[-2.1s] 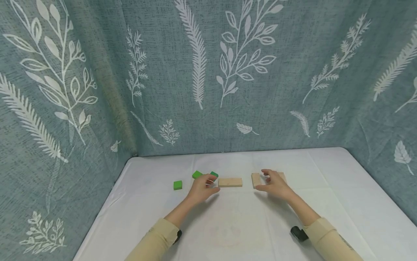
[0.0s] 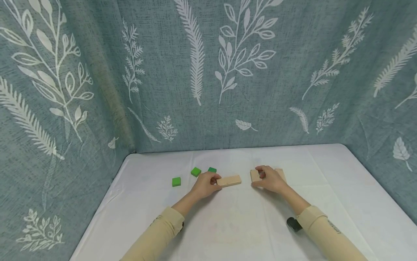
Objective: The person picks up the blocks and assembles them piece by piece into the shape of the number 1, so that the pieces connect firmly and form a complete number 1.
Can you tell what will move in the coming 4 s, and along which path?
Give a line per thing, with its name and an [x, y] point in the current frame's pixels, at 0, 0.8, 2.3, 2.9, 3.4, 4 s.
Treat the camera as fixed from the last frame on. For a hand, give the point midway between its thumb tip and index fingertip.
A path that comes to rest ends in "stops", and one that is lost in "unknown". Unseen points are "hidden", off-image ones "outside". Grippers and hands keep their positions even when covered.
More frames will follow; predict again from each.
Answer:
light wooden rectangular block: [229, 181] [227, 186] [238, 222] [240, 236] stops
left hand: [213, 181] [210, 187] [218, 222] [222, 235] [222, 238] [220, 238]

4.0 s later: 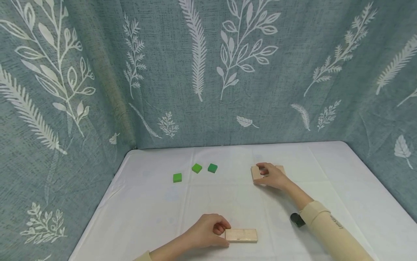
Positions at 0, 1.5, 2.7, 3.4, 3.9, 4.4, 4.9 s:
light wooden rectangular block: [256, 173] [256, 174] [254, 183] [251, 191] [246, 198] [243, 206] [241, 214]
right hand: [246, 171] [248, 173] [246, 182] [243, 190] [239, 196] [236, 205] [234, 212]

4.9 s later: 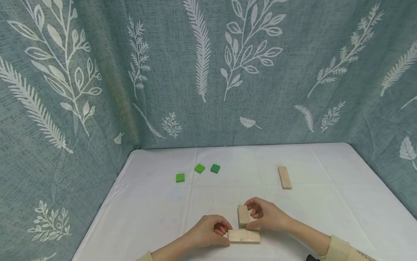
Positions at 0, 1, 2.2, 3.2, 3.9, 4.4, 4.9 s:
right hand: [236, 212] [235, 215] [236, 212] [245, 198] [256, 183] [265, 173] [272, 168]

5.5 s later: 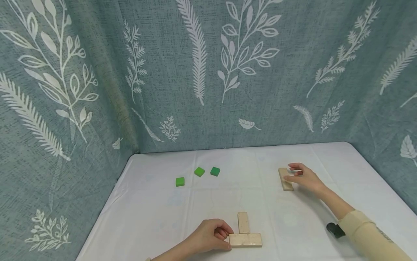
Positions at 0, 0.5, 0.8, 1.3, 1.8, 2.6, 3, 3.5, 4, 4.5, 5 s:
light wooden rectangular block: [285, 179] [285, 179] [285, 179] [285, 179] [286, 179] [285, 178] [286, 178] [284, 177] [280, 176] [273, 178] [266, 181]
right hand: [275, 169] [275, 171] [274, 172] [274, 174] [273, 176] [273, 176] [274, 175] [273, 174] [269, 174] [262, 175] [255, 178]

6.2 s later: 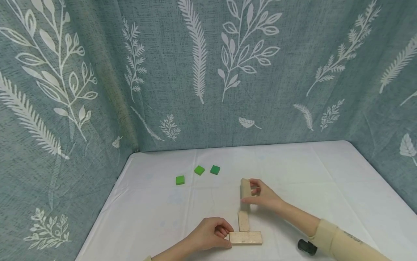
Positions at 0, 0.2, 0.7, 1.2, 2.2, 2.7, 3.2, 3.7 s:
light wooden rectangular block: [246, 191] [244, 192] [242, 196] stops

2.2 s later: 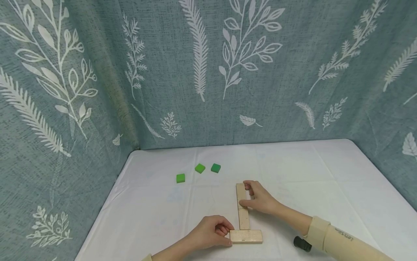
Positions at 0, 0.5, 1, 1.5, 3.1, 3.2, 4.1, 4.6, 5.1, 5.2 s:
right hand: [233, 189] [233, 190] [234, 188] [235, 183] [220, 171] [218, 170] [211, 166] stops

